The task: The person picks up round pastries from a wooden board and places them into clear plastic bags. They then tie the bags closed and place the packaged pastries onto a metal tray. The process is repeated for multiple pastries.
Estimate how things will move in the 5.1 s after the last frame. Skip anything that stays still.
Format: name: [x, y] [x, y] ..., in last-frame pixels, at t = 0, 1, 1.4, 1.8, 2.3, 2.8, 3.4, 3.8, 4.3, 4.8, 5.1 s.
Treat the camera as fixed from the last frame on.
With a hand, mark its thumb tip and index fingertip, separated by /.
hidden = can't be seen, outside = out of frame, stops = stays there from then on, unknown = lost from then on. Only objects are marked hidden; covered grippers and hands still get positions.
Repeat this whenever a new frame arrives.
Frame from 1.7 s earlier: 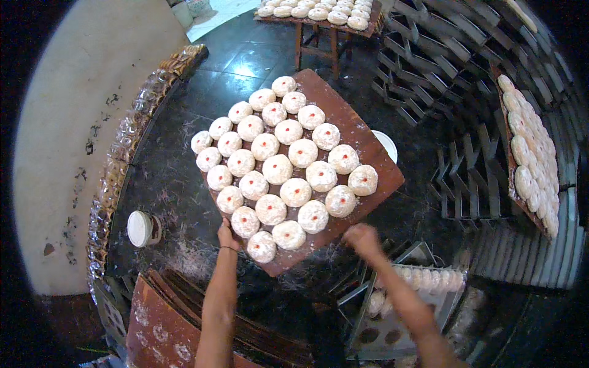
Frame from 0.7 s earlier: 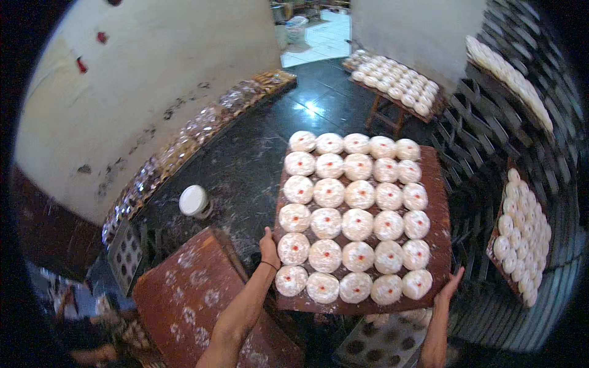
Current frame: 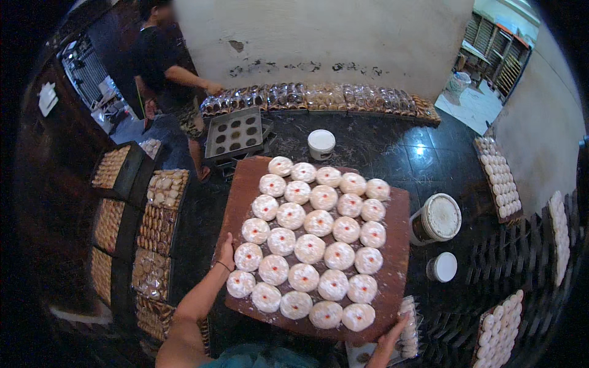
brown wooden board: [316, 245] [285, 231] stops
powdered round pastry: [358, 316] [310, 283] stops
powdered round pastry: [326, 315] [287, 282] stops
powdered round pastry: [295, 305] [265, 274] stops
clear plastic bag: hidden hidden hidden hidden hidden hidden [257, 304] [264, 331] [277, 352] [241, 331] [248, 326]
left hand: [230, 231]/[239, 239] [174, 256]/[171, 250] [220, 334]/[208, 327] [224, 320]/[214, 310] [221, 338]/[209, 331] [218, 336]/[207, 331] [223, 336]/[213, 330] [252, 324]/[264, 325] [255, 359]/[263, 338] [224, 331]/[233, 327] [231, 328]/[244, 323]
right hand: [410, 312]/[393, 304] [327, 325]/[340, 324] [283, 321]/[295, 315] [286, 316]/[290, 306] [256, 308]/[259, 307] [259, 299]/[260, 292] [258, 305]/[256, 301] [271, 341]/[262, 338] [271, 359]/[271, 350] [290, 327]/[294, 321] [296, 296]/[320, 286]

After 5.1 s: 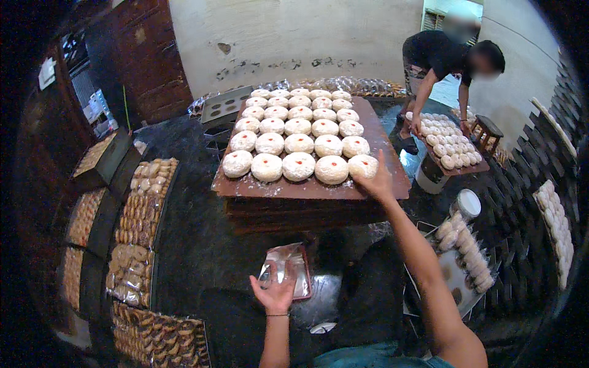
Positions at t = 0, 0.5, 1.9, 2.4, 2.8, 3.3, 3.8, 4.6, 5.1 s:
powdered round pastry: [364, 167] [327, 254] [275, 264] [282, 258] [274, 271] [338, 284] [362, 293] [360, 278] [398, 260]
clear plastic bag: [279, 266] [283, 261] [275, 267] [283, 262] [276, 276] [334, 279] [366, 283] [366, 275] [408, 255]
left hand: [248, 275]/[272, 263] [254, 270]/[278, 258] [252, 271]/[268, 255] [269, 265]/[275, 251] [255, 274]/[271, 263] [305, 277]/[311, 269] [352, 270]/[352, 266] [344, 276]/[341, 285] [386, 260]/[389, 256]
right hand: [355, 177]/[384, 150] [333, 263]/[331, 215] [310, 303]/[301, 297] [297, 305]/[294, 298] [328, 293]/[326, 293] [353, 266]/[351, 265] [383, 270]/[383, 262] [387, 280]/[389, 281] [431, 266]/[416, 251]

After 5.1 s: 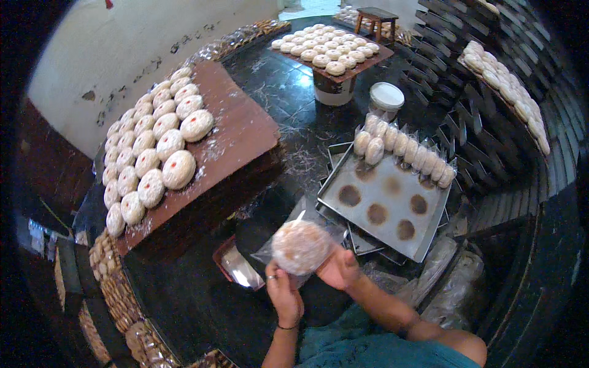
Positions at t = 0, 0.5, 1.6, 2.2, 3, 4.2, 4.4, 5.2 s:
powdered round pastry: [300, 247] [391, 150] hidden hidden hidden hidden hidden hidden
powdered round pastry: [179, 169] [179, 169] [179, 169] [179, 169] [179, 169] [188, 184] [204, 236] [216, 297]
clear plastic bag: [298, 247] [392, 149] hidden hidden hidden hidden hidden hidden
clear plastic bag: hidden hidden hidden [245, 281] [230, 342] [203, 320] [207, 318] [189, 325]
left hand: [270, 270]/[279, 256] [236, 287]/[236, 280] [224, 356]/[201, 360] [228, 360]/[212, 367] [195, 340]/[200, 316] [199, 342]/[202, 323] [196, 335]/[200, 316] [186, 342]/[186, 318]
right hand: [337, 249]/[311, 234] [386, 150]/[402, 150] [225, 294]/[220, 285] [243, 285]/[240, 276] [266, 349]/[241, 352] [167, 226]/[164, 172] [182, 285]/[165, 223] [198, 330]/[172, 286]

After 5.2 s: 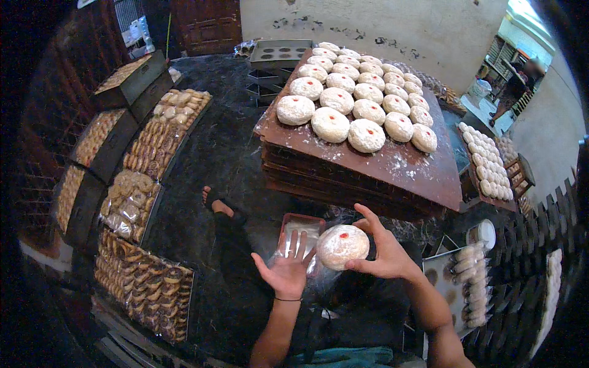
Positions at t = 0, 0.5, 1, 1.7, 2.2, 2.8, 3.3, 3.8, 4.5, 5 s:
powdered round pastry: [342, 247] [322, 241] [295, 239] [293, 235] [295, 228] [292, 244] [340, 251] [380, 301] [393, 280] [373, 289]
clear plastic bag: [306, 248] [305, 241] [298, 243] [303, 251] [306, 245] [299, 256] [353, 266] [403, 301] [425, 279] [398, 288]
left hand: [251, 254]/[286, 234] [260, 250]/[286, 231] [257, 247]/[282, 228] [277, 245]/[292, 229] [277, 245]/[289, 226] [273, 250]/[292, 238] [324, 257]/[358, 248] [391, 282]/[390, 272] [410, 274]/[408, 274] [381, 279]/[378, 286]
right hand: [347, 267]/[359, 207] [321, 258]/[329, 204] [330, 242]/[333, 224] [365, 252]/[361, 243] [330, 294]/[327, 283] [340, 319]/[342, 310] [381, 278]/[384, 264] [427, 286]/[425, 285] [442, 280]/[437, 276] [414, 295]/[412, 301]

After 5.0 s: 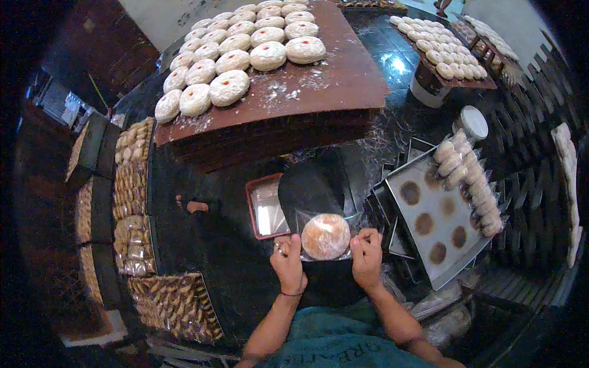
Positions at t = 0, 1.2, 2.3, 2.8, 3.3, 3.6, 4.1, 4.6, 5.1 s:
powdered round pastry: [326, 236] [497, 150] hidden hidden hidden hidden hidden hidden hidden
powdered round pastry: [229, 87] [229, 87] [229, 87] [229, 87] [229, 87] [229, 87] [229, 87] [229, 87] [217, 110]
clear plastic bag: [326, 236] [498, 149] hidden hidden hidden hidden hidden hidden hidden
clear plastic bag: hidden hidden hidden [258, 208] [253, 249] [219, 254] [221, 273] [182, 250] [195, 231]
left hand: [296, 233]/[295, 242] [272, 223]/[276, 219] [213, 279]/[186, 278] [205, 271]/[188, 273] [221, 279]/[198, 268] [211, 252]/[230, 244] [190, 306]/[185, 236] [166, 262]/[170, 246] [183, 248]/[194, 232]
right hand: [354, 239]/[358, 245] [461, 157]/[477, 167] [258, 204]/[262, 202] [257, 208]/[256, 199] [257, 244]/[253, 242] [240, 263]/[224, 258] [244, 308]/[214, 284] [201, 174]/[201, 148] [189, 137]/[214, 81]

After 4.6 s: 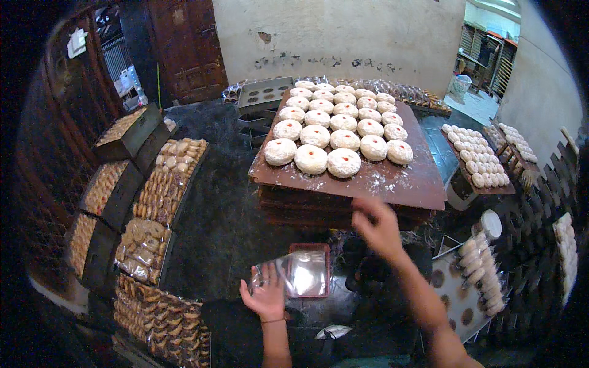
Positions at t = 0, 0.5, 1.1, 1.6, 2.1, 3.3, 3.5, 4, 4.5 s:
powdered round pastry: [343, 163] [346, 173] [325, 256] [284, 264] [313, 264] [315, 240] [315, 237] [317, 247] [364, 265]
clear plastic bag: [271, 275] [281, 263] [292, 259] [285, 263] [304, 267] [338, 242] [336, 239] [330, 249] [378, 269]
left hand: [245, 280]/[258, 267] [260, 274]/[278, 263] [254, 270]/[273, 252] [254, 273]/[272, 252] [282, 268]/[303, 256] [311, 245]/[323, 234] [316, 242]/[325, 230] [315, 245]/[330, 239] [349, 264]/[374, 261]
right hand: [354, 220]/[360, 202] [338, 187]/[370, 155] [324, 271]/[328, 221] [328, 277]/[338, 250] [313, 278]/[302, 272] [351, 288]/[348, 280] [339, 290]/[339, 282] [373, 301]/[374, 292] [405, 278]/[406, 271]

